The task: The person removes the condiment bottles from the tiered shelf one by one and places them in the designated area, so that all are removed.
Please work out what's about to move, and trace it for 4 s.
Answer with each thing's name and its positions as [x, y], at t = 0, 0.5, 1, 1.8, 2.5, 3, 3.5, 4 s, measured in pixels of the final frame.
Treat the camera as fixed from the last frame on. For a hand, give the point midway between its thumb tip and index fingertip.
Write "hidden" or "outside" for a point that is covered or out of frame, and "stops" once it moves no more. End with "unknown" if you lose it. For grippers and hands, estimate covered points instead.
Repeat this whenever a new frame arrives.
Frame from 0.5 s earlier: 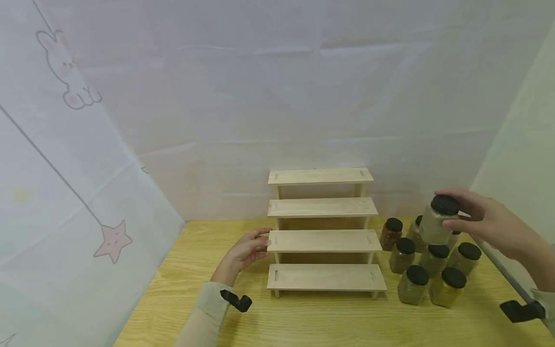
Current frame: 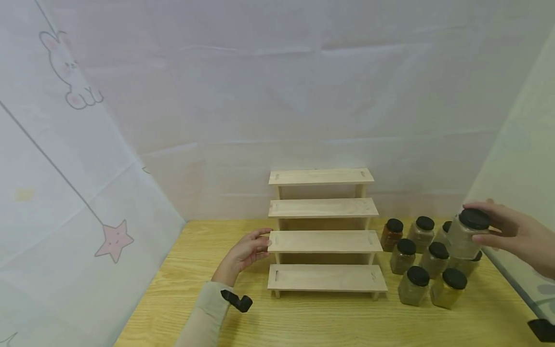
black-lidded glass jar of pale seasoning: [467, 233] [486, 245] [493, 257] [492, 278] [487, 290] stops
right hand: [462, 218] [478, 232] [488, 245] [484, 264] [479, 273] [475, 276] stops

